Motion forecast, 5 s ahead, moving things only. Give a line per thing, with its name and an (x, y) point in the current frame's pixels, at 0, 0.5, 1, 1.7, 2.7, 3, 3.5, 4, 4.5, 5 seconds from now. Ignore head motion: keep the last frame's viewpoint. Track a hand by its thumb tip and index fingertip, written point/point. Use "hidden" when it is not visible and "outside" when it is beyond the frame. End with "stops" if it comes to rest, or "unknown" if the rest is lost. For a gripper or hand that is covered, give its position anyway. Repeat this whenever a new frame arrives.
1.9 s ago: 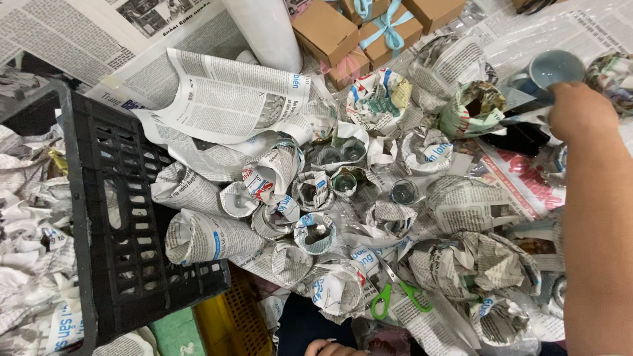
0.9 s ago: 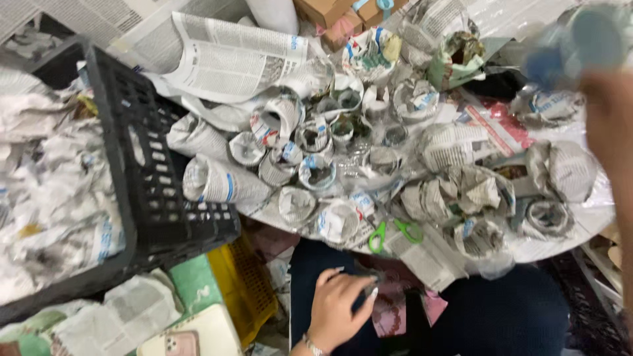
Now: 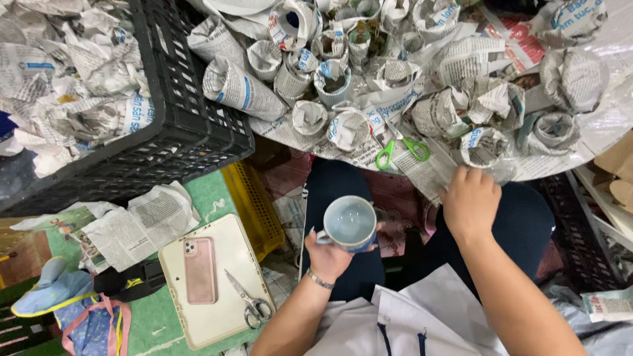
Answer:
blue ceramic mug: (348, 223) (358, 223) (364, 226) (237, 320) (359, 239) (353, 241) (349, 244) (349, 247) (352, 244) (349, 236)
newspaper sheet with blue headline: (427, 173) (425, 156) (413, 97) (341, 193) (342, 215) (353, 213) (355, 243) (356, 236) (357, 215) (353, 211)
left hand: (311, 231)/(353, 206) (319, 228)/(361, 207) (327, 233)/(355, 205) (224, 298)/(236, 251) (351, 267)/(347, 234) (363, 268)/(337, 243) (356, 270)/(334, 243) (351, 274)/(336, 244) (343, 284)/(342, 246) (335, 294)/(316, 301)
right hand: (439, 192)/(462, 175) (432, 133)/(439, 127) (449, 70)/(447, 73) (409, 238)/(406, 241) (411, 254)/(406, 252) (418, 254)/(410, 251) (397, 311)/(388, 291) (385, 312)/(390, 312) (370, 269)/(358, 257) (356, 250)/(347, 234)

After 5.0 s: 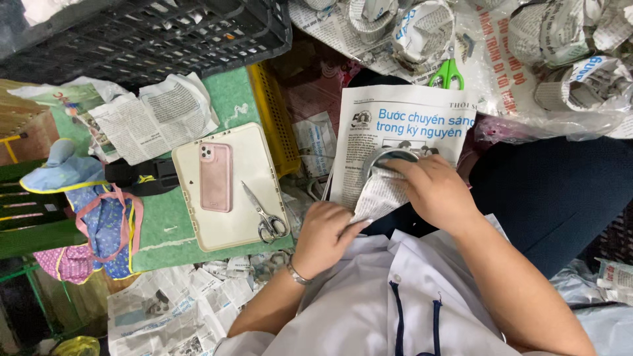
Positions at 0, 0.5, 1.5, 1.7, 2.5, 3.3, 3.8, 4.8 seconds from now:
blue ceramic mug: (393, 166) (390, 171) (386, 166) (388, 168) (389, 169) (389, 167) (387, 171) (377, 167)
newspaper sheet with blue headline: (398, 143) (405, 144) (408, 139) (409, 138) (406, 137) (405, 138) (387, 140) (380, 153)
left hand: (367, 225)/(344, 230) (395, 216)/(393, 195) (380, 207)/(384, 187) (384, 206)/(388, 182) (382, 204)/(391, 192) (390, 205)/(388, 185) (384, 207)/(387, 196) (390, 233)/(365, 190)
right hand: (398, 183)/(391, 164) (406, 183)/(403, 157) (427, 190)/(429, 180) (423, 186)/(429, 184) (417, 188)/(413, 174) (456, 181)/(463, 180) (423, 176)/(415, 158) (377, 209)/(380, 187)

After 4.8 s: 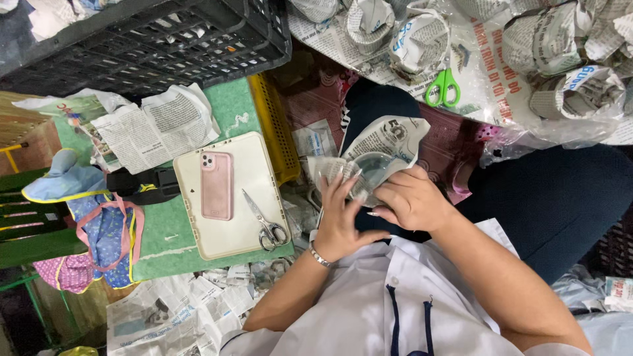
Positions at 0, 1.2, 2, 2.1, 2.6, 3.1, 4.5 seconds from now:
blue ceramic mug: (374, 172) (384, 185) (377, 192) (376, 189) (375, 184) (381, 181) (386, 199)
newspaper sheet with blue headline: (376, 158) (387, 167) (375, 169) (376, 165) (377, 155) (386, 149) (411, 187)
left hand: (388, 238)/(361, 195) (379, 214)/(370, 207) (359, 210)/(363, 197) (362, 206)/(360, 174) (359, 200)/(346, 161) (368, 183)/(360, 153) (363, 205)/(380, 191)
right hand: (374, 214)/(377, 192) (412, 170)/(409, 152) (388, 222)/(387, 201) (387, 218)/(379, 195) (376, 205)/(377, 196) (370, 215)/(378, 203) (429, 273)/(443, 255)

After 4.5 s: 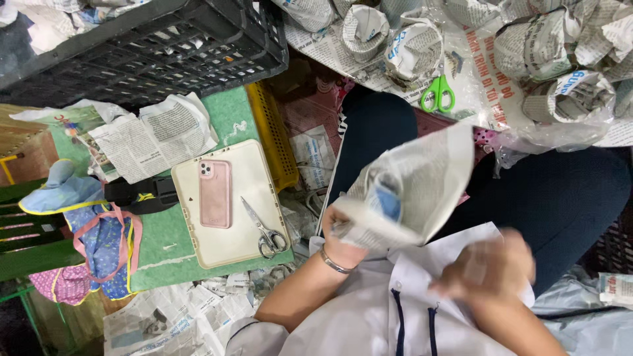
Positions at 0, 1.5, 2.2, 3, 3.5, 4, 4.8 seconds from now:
blue ceramic mug: (381, 203) (387, 236) (383, 237) (391, 240) (389, 238) (391, 245) (413, 238)
newspaper sheet with blue headline: (405, 190) (397, 252) (393, 256) (395, 241) (389, 238) (391, 245) (413, 238)
left hand: (358, 209)/(375, 194) (382, 222)/(410, 218) (376, 219)/(401, 219) (379, 219)/(406, 214) (379, 215)/(403, 215) (386, 225)/(414, 219) (387, 209)/(394, 229)
right hand: (424, 275)/(437, 257) (415, 228)/(423, 210) (407, 293)/(402, 229) (409, 261)/(405, 221) (407, 255)/(393, 236) (410, 251)/(421, 255) (441, 201)/(424, 207)

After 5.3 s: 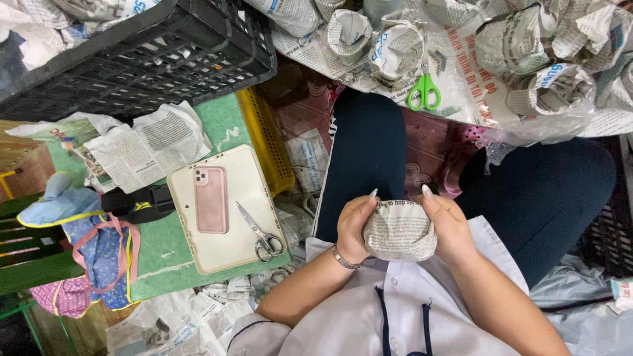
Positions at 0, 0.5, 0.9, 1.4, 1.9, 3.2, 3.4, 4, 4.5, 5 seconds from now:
blue ceramic mug: (400, 230) (400, 234) (415, 208) (464, 105) (455, 69) (449, 61) (446, 58) (444, 60) (444, 55) (445, 61)
newspaper sheet with blue headline: (400, 230) (400, 234) (415, 208) (464, 105) (455, 69) (449, 61) (446, 58) (444, 60) (444, 55) (445, 61)
left hand: (378, 210)/(384, 206) (375, 201)/(382, 222) (387, 174)/(404, 178) (353, 134)/(365, 127) (384, 136)/(389, 138) (392, 136)/(392, 138) (394, 138)/(392, 138) (399, 142)/(394, 140) stops
right hand: (430, 197)/(410, 208) (423, 198)/(412, 217) (446, 173)/(431, 184) (456, 105)/(467, 124) (432, 87)/(448, 92) (432, 82)/(445, 82) (431, 76)/(443, 78) (419, 94)/(435, 76) (414, 94)/(434, 71) (501, 55)/(540, 22)

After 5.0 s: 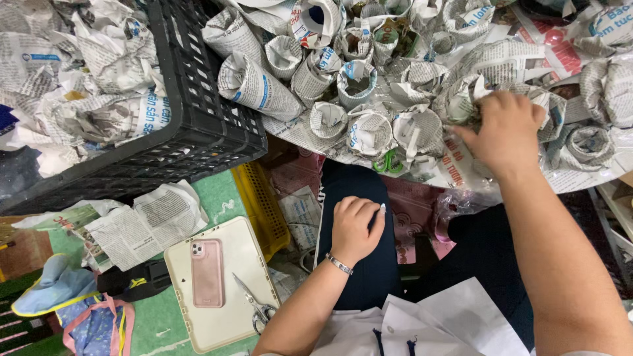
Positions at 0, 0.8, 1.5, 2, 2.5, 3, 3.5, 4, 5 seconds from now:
newspaper-wrapped bundle: (463, 102) (445, 108) (447, 113) stops
left hand: (382, 211)/(380, 210) (416, 194)/(410, 172) (420, 208)/(417, 191) (245, 255)/(232, 248) (225, 255)/(184, 257) (223, 253)/(186, 253) (222, 251)/(186, 251) (224, 251)/(186, 252) (225, 252)/(182, 256)
right hand: (459, 130)/(486, 104) (425, 158)/(420, 144) (431, 176)/(436, 153) (445, 225)/(448, 210) (435, 228)/(436, 212) (433, 224)/(432, 207) stops

